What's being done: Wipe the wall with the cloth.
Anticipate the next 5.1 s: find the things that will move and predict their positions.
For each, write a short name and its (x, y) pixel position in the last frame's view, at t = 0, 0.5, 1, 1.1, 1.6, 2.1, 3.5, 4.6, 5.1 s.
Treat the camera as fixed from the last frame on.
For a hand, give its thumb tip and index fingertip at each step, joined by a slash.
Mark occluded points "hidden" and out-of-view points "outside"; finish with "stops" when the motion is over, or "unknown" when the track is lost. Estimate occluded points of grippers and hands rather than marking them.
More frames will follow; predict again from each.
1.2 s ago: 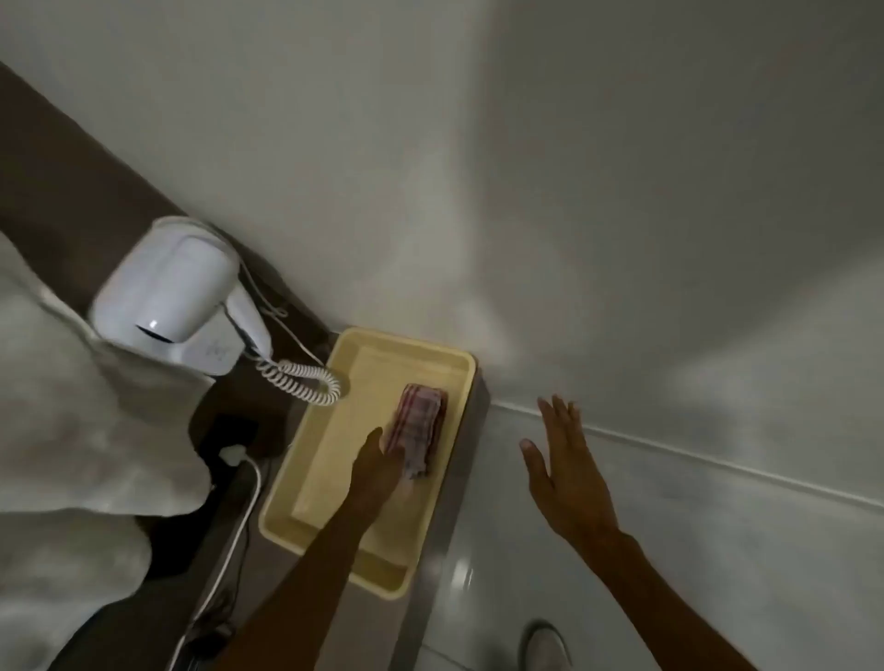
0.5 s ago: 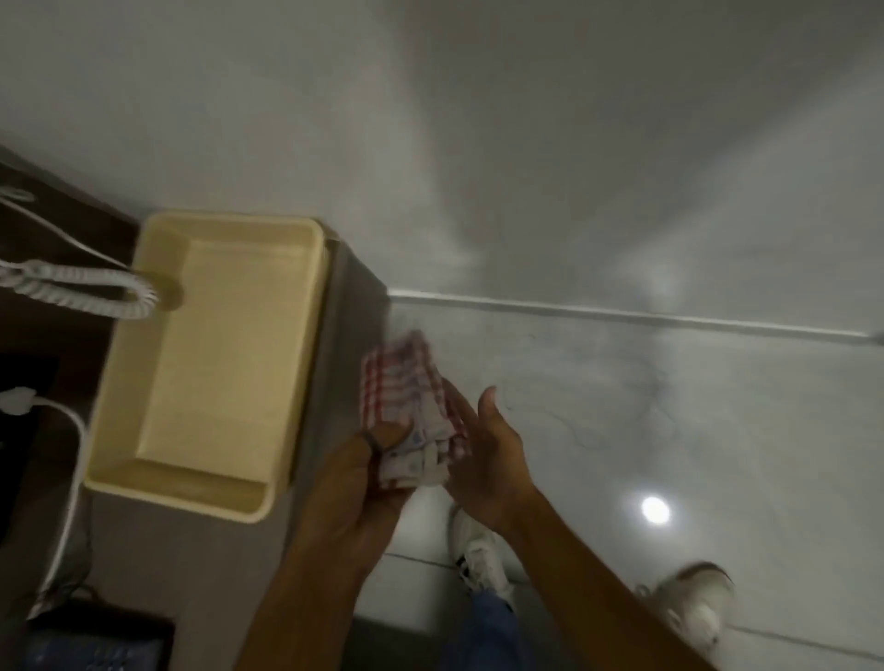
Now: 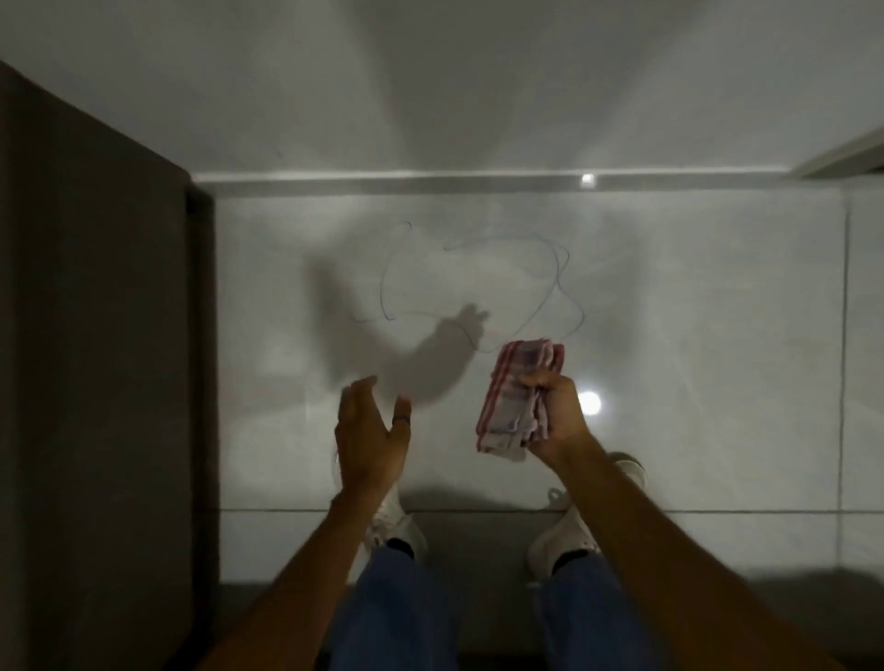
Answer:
red plaid cloth: (518, 397) (527, 400) (534, 366) (550, 337) (545, 355) (554, 275) (481, 378) (379, 263) (388, 298)
left hand: (402, 395)/(371, 375) (379, 348)/(339, 346) stops
right hand: (515, 389)/(501, 371) (501, 433)/(484, 402) (518, 401)/(495, 371) (535, 364)/(511, 342) (542, 373)/(509, 363) (534, 287)/(515, 262) (463, 398)/(441, 371) (365, 281)/(345, 239) (369, 324)/(340, 294)

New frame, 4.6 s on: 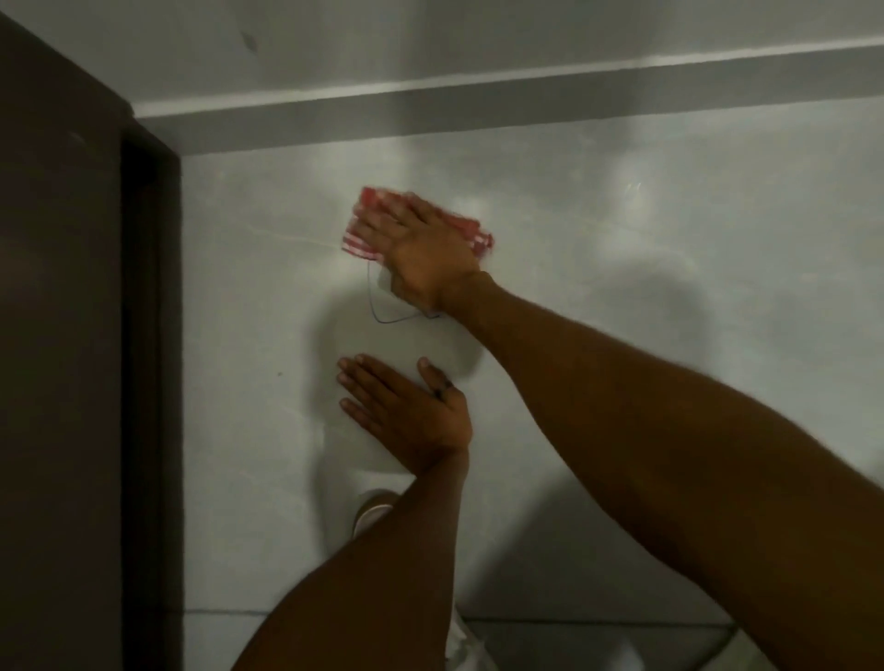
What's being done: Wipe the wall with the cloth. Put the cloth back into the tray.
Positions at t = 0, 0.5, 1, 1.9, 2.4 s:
red plaid cloth: (414, 232) (428, 285) (493, 303) (567, 249) (622, 455)
left hand: (416, 363)/(358, 364) (418, 369)/(358, 366) (418, 366)/(358, 364) (418, 366)/(357, 365) (394, 380)/(378, 384)
right hand: (394, 259)/(364, 197) (402, 325)/(358, 282) (472, 336)/(436, 302) (545, 282)/(524, 217) (602, 441)/(598, 389)

